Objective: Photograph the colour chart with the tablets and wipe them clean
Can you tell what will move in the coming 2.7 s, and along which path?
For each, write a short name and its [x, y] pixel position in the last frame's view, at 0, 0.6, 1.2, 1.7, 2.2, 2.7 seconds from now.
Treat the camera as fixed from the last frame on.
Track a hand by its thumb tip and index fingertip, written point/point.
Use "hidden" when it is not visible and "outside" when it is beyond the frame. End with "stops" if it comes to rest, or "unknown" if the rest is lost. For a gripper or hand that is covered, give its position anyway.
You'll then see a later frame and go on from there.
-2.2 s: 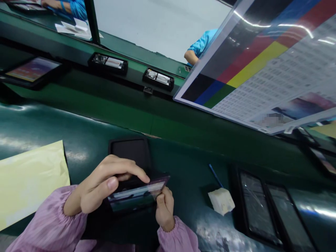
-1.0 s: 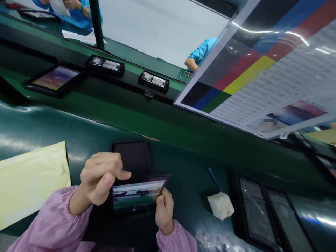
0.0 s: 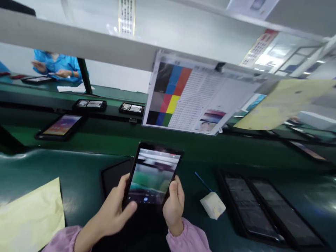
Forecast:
black tablet with camera app open: [153, 177] [187, 151] [184, 148] [181, 149] [183, 149] [186, 149]
left hand: [135, 196]/[135, 171] [170, 184]/[157, 159] [165, 181]/[154, 161] [166, 179]/[152, 159] [151, 183]/[158, 157] [148, 180]/[157, 151]
right hand: [173, 179]/[162, 173] [231, 167]/[208, 149] [225, 167]/[208, 154] [224, 167]/[206, 153] [225, 167]/[208, 154] [226, 167]/[203, 156]

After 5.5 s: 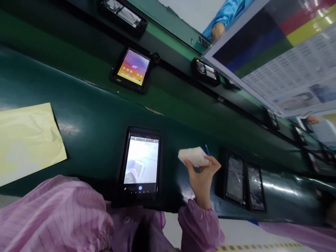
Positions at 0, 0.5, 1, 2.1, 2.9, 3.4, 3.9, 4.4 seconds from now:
black tablet with camera app open: [142, 165] [142, 165] [142, 165] [142, 165] [142, 165] [142, 165] [143, 150] [137, 80]
black tablet tray: [141, 169] [141, 169] [141, 169] [141, 169] [141, 169] [141, 169] [141, 152] [136, 84]
white folded wiping pad: [193, 157] [170, 133] [162, 131] [162, 131] [163, 131] [198, 133] [197, 138] [202, 140]
right hand: [186, 160]/[205, 157] [174, 137]/[178, 134] [171, 139]/[168, 136] [170, 140]/[167, 136] [170, 139]/[168, 134] [205, 138]/[212, 129] [204, 144]/[204, 131] [205, 138]/[202, 133]

